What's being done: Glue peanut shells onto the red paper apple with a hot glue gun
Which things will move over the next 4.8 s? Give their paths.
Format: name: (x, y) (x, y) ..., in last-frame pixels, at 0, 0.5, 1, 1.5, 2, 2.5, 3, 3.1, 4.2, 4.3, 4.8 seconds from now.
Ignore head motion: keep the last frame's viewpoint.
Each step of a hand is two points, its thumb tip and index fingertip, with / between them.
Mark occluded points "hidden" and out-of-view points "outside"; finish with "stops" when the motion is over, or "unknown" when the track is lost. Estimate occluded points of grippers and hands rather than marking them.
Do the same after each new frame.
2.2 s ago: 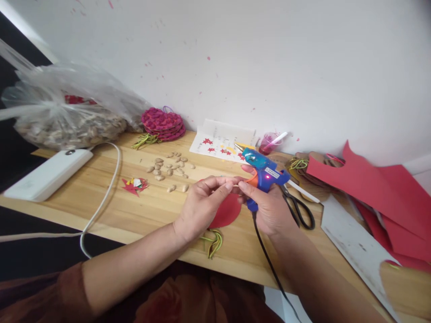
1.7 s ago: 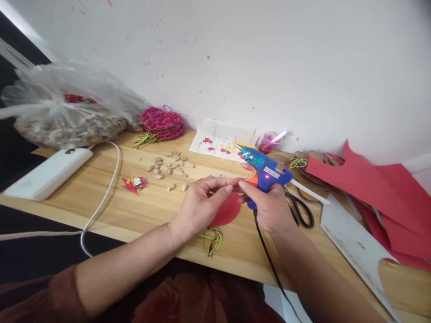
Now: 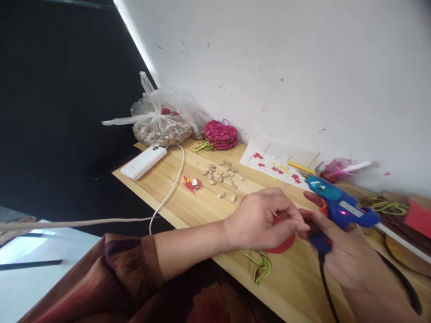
blue hot glue gun: (339, 207) (349, 204) (339, 200) (329, 197) (325, 198) stops
left hand: (314, 227)/(302, 229) (215, 155)/(220, 138) (230, 148)/(237, 147) (228, 168)/(236, 169) (236, 164)/(229, 166) (226, 168)/(232, 169) (226, 164)/(238, 162) (226, 164)/(238, 164) (229, 164)/(223, 167) (229, 162)/(226, 165) (228, 166)/(235, 166)
right hand: (307, 209)/(309, 195) (313, 199)/(318, 192) (308, 204)/(315, 197) (304, 201)/(310, 201) (305, 203)/(310, 206) stops

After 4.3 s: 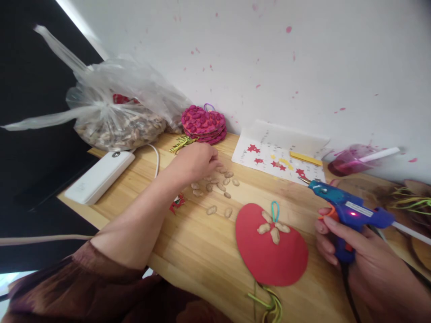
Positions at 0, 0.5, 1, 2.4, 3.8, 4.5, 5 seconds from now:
left hand: (217, 163)/(213, 166) (216, 168)/(225, 166) (226, 173)/(232, 174) (199, 178)/(203, 180) (192, 183)/(200, 187) (199, 183)/(209, 187) (195, 194)/(203, 194)

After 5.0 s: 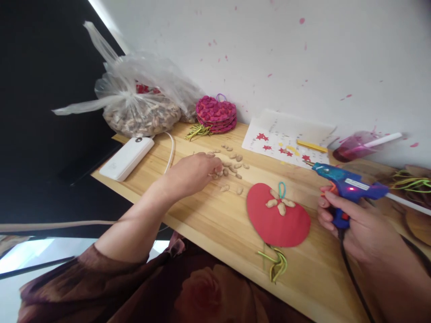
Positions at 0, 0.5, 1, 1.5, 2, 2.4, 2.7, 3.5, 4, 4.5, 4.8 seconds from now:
left hand: (211, 173)/(217, 174) (206, 177)/(215, 174) (215, 182)/(231, 178) (218, 181)/(231, 180) (228, 188)/(235, 191) (226, 195)/(232, 196) (222, 197)/(231, 199) (216, 192)/(229, 191) (205, 165)/(211, 164) (217, 148)/(209, 156) (230, 149)/(240, 146)

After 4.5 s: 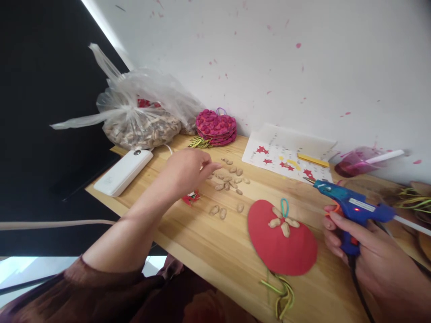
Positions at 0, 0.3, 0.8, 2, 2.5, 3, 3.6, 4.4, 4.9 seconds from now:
rounded peanut shell half: hidden hidden hidden hidden hidden (232, 235) (232, 235) (233, 246) (234, 253)
left hand: (217, 164)/(208, 171) (230, 163)/(241, 160) (227, 167)/(243, 160) (227, 169)/(241, 159) (231, 231)/(254, 220) (213, 213)/(227, 198) (215, 230)/(233, 220) (229, 235)/(241, 235) (227, 251)/(243, 247)

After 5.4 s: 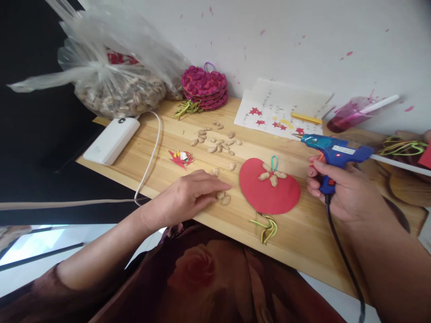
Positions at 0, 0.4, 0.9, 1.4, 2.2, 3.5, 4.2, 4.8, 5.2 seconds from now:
peanut shell half: (220, 195) (220, 196) (222, 187) (224, 176) (227, 197) hidden (220, 197) stops
left hand: (216, 196)/(232, 188) (217, 196)/(234, 190) (229, 203)/(244, 197) (220, 176)/(226, 168) (233, 203)/(246, 193) (230, 199)/(239, 192) (190, 141)/(203, 129) (186, 136)/(197, 128) (190, 143)/(204, 131)

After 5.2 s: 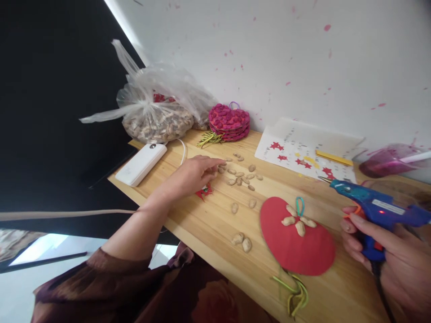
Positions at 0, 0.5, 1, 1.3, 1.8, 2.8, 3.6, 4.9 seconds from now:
small peanut shell half: hidden (231, 183) (238, 200) (243, 212) (243, 212) (243, 212) (243, 212) hidden
left hand: (210, 173)/(226, 163) (224, 184)/(239, 164) (244, 209)/(258, 194) (230, 194)/(238, 184) (243, 215)/(252, 209) (276, 272)/(296, 274) unknown

